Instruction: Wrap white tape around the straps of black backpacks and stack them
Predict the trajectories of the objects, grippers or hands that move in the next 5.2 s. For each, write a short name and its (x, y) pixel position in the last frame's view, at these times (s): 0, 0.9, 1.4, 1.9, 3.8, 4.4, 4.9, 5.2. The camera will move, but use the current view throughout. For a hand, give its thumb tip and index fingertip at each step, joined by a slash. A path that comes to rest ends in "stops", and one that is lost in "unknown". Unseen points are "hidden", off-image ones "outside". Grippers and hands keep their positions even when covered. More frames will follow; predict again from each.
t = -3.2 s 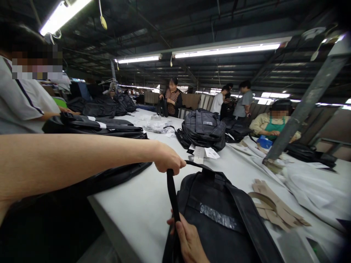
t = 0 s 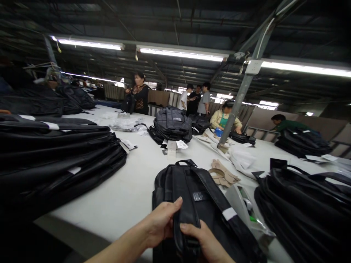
black backpack: (197, 212) (191, 197) (189, 195) (187, 193) (185, 212) (179, 212) (178, 205) (176, 203)
white paper strip: hidden hidden hidden (212, 159) (159, 195) (167, 199) (158, 195) (156, 195)
left hand: (181, 200)/(187, 216) (176, 194)/(172, 195) unknown
right hand: (181, 223)/(180, 222) (218, 190)/(217, 196) unknown

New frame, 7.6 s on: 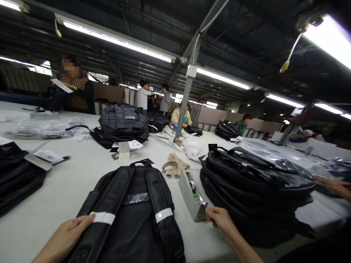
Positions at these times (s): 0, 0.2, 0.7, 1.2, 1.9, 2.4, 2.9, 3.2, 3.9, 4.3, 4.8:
black backpack: (133, 216) (129, 220) (119, 229) (120, 222) (119, 235) (129, 224) (134, 213) (136, 217) (141, 212) (138, 208) (134, 208)
white paper strip: (103, 218) (100, 218) (97, 227) (95, 225) (84, 212) (99, 205) (103, 197) (106, 194) (115, 192) (118, 192) (120, 185)
piece of clear tape: (203, 207) (203, 217) (99, 222) (97, 225) hidden hidden hidden hidden hidden hidden hidden
left hand: (98, 214)/(90, 227) (96, 215)/(92, 229) (93, 219)/(85, 238) (97, 221)/(94, 233) (49, 223)/(58, 227) outside/(103, 256) (96, 249)/(94, 246) (103, 238)/(97, 237) outside/(144, 252) outside/(152, 245) outside/(129, 254)
right hand: (205, 206)/(206, 213) (206, 218)/(209, 227) (101, 222)/(105, 229) (102, 221)/(106, 229) outside/(138, 247) (165, 235)/(155, 231) (163, 217)/(159, 216) (171, 224)/(165, 217) (143, 224)/(140, 223) (126, 241)/(124, 224) (121, 223)/(122, 221)

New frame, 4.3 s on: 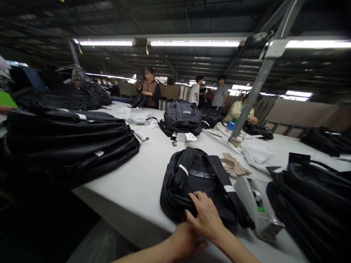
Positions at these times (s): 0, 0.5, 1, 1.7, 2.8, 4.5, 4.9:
black backpack: (199, 188) (200, 188) (200, 189) (197, 183) (196, 199) (202, 195) (202, 195)
white paper strip: (184, 169) (186, 164) (185, 165) (182, 162) (184, 180) (184, 187) (184, 187)
left hand: (205, 247)/(209, 225) (190, 227)/(192, 218) (171, 184)/(172, 185) (166, 183)/(170, 174) (167, 205)/(173, 207) unknown
right hand: (190, 208)/(189, 194) (187, 192)/(187, 192) (185, 197)/(189, 190) (185, 190)/(184, 191) (222, 225)/(208, 216) unknown

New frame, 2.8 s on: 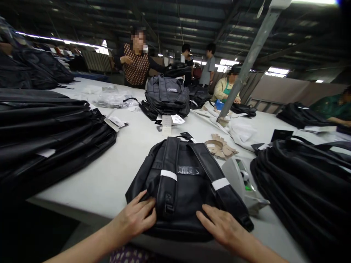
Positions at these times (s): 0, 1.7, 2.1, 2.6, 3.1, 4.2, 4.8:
black backpack: (184, 188) (190, 182) (190, 182) (188, 185) (185, 188) (181, 163) (180, 156)
white paper strip: (169, 175) (170, 183) (170, 183) (170, 183) (170, 183) hidden hidden

